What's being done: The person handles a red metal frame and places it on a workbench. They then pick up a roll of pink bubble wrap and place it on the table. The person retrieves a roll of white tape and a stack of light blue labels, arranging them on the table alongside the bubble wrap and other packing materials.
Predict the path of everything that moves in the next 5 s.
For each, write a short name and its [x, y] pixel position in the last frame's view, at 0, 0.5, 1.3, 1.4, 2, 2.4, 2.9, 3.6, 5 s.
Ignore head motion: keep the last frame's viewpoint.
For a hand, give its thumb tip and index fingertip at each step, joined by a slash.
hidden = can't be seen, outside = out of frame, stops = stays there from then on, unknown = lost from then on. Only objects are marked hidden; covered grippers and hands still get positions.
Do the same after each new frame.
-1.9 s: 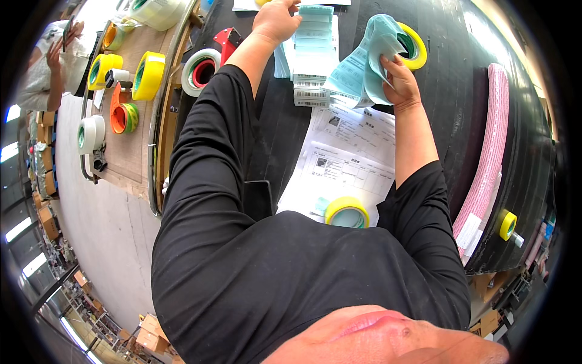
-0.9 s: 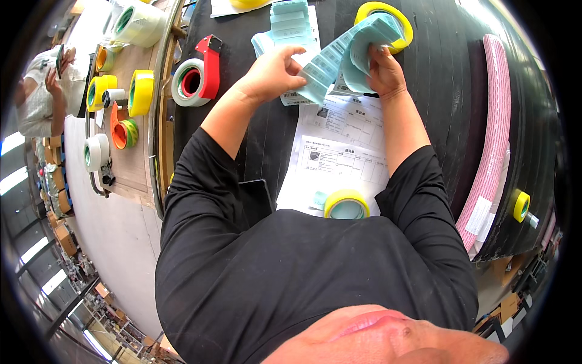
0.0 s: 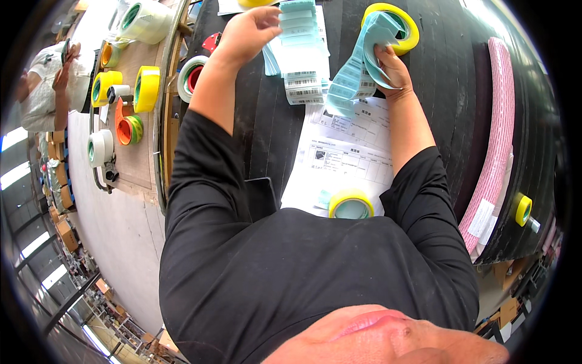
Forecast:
bunch of light blue label strips: [368, 59] [362, 57] [349, 56] [357, 59] [363, 68] [362, 65] [358, 64] [364, 67] [364, 72]
left hand: [276, 33]/[275, 17] [283, 29]/[286, 7] [335, 5]/outside outside [281, 14]/[285, 6] [294, 2]/[298, 1] [360, 13]/[355, 16] [296, 48]/[293, 29] [282, 80]/[288, 79]

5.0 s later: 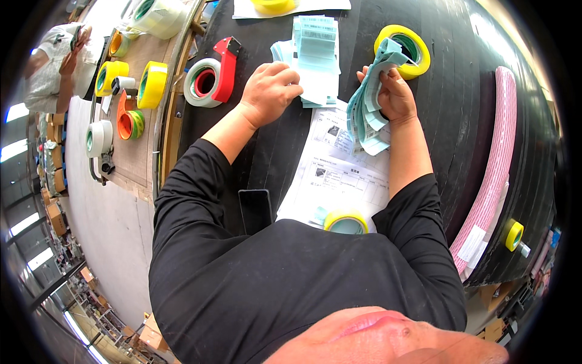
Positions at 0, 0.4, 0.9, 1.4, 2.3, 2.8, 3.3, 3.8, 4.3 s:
left hand: [292, 91]/[298, 92] [307, 93]/[315, 90] [341, 115]/[343, 110] [303, 77]/[303, 52] [299, 82]/[308, 62] [301, 81]/[309, 68] [312, 83]/[316, 84] [348, 87]/[363, 83] [306, 53]/[305, 34]

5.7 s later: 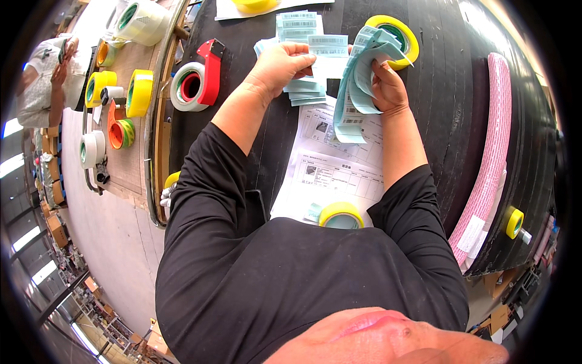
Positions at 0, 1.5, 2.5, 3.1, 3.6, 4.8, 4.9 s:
left hand: [314, 57]/[313, 53] [290, 46]/[292, 38] [293, 50]/[297, 26] [319, 47]/[320, 42] [282, 24]/[278, 6] [317, 58]/[298, 42] [329, 72]/[309, 47]
right hand: [376, 58]/[366, 47] [368, 65]/[362, 52] [368, 67]/[358, 52] [371, 65]/[364, 50] [373, 60]/[365, 47] [376, 61]/[372, 48] [378, 60]/[370, 47]

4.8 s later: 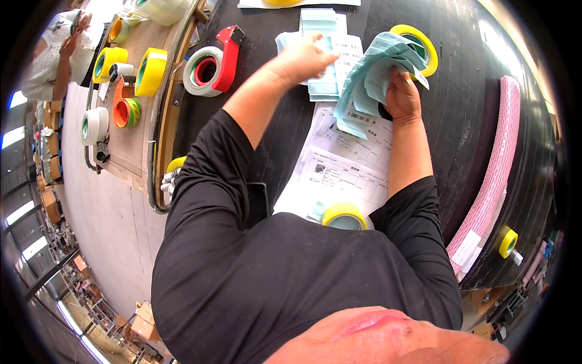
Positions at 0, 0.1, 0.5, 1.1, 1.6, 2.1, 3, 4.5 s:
bunch of light blue label strips: [373, 78] [376, 78] [387, 74] [379, 81] [377, 87] [379, 87] [373, 85] [378, 66]
long light blue label strip: hidden hidden [322, 54] [323, 56] [324, 61] [309, 99] [329, 59] hidden
left hand: [338, 58]/[318, 40] [348, 74]/[329, 45] [372, 105]/[365, 59] [310, 27]/outside [298, 33]/[298, 22] [271, 75]/[274, 65] [312, 18]/outside [373, 55]/[366, 39]
right hand: [395, 68]/[392, 55] [396, 68]/[390, 54] [397, 67]/[387, 51] [395, 67]/[388, 56] [393, 69]/[386, 55] [393, 72]/[386, 60] [399, 67]/[384, 58] [396, 52]/[392, 44]

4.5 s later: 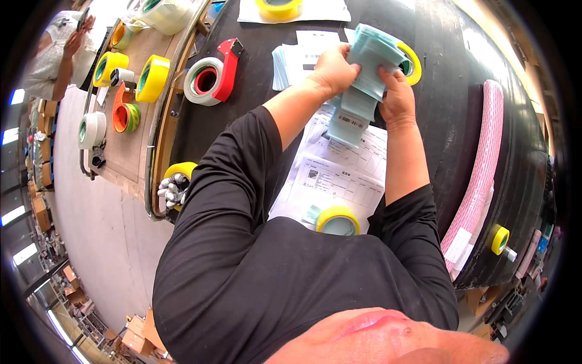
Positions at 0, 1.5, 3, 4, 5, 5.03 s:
bunch of light blue label strips: [366, 80] [388, 91] stops
white shipping label with small blue slips: [315, 47] [323, 69] [379, 169] [361, 184] stops
left hand: [361, 68]/[356, 53] [312, 48]/[314, 30] [319, 214]/[319, 202] [281, 189]/[277, 171] [277, 132]/[272, 111] [278, 122]/[273, 101]
right hand: [382, 65]/[379, 58] [384, 75]/[388, 62] [384, 187]/[392, 172] [376, 218]/[392, 200] [372, 163]/[384, 142] [366, 151]/[378, 129]

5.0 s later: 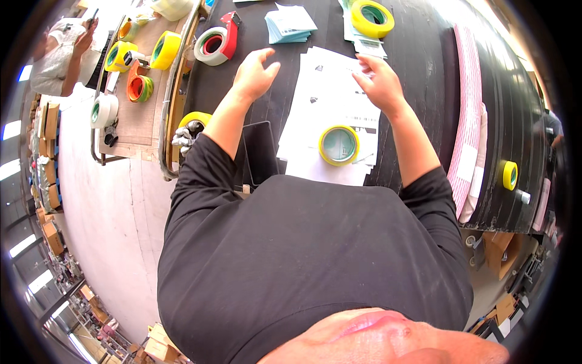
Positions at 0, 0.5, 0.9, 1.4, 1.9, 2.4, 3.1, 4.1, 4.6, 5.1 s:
stack of folded light blue labels: [290, 25] [290, 26] [289, 26] [286, 29] [273, 35] stops
shipping label with black header: hidden hidden [322, 8] [327, 15] [329, 10] [330, 30] [326, 40] [323, 37] [327, 35] [321, 36]
shipping label with QR code: hidden hidden [295, 24] [290, 24] [294, 29] [292, 33] [291, 39] [291, 38] [291, 35] [286, 34]
left hand: [277, 65]/[271, 51] [283, 37]/[267, 23] [287, 40]/[270, 25] [279, 34]/[259, 15] [302, 11]/[301, 9] [305, 17]/[304, 16] [305, 19]/[302, 21] [305, 17]/[304, 20] [301, 18]/[296, 21] [294, 20]/[291, 21]
right hand: [354, 74]/[360, 57] [301, 29]/[312, 12] [320, 23]/[318, 21] [323, 29]/[320, 24] [328, 13]/[341, 3] [314, 13]/[316, 13] [310, 15]/[310, 19] [311, 17]/[313, 18] [313, 17]/[315, 17] [322, 21]/[323, 27]

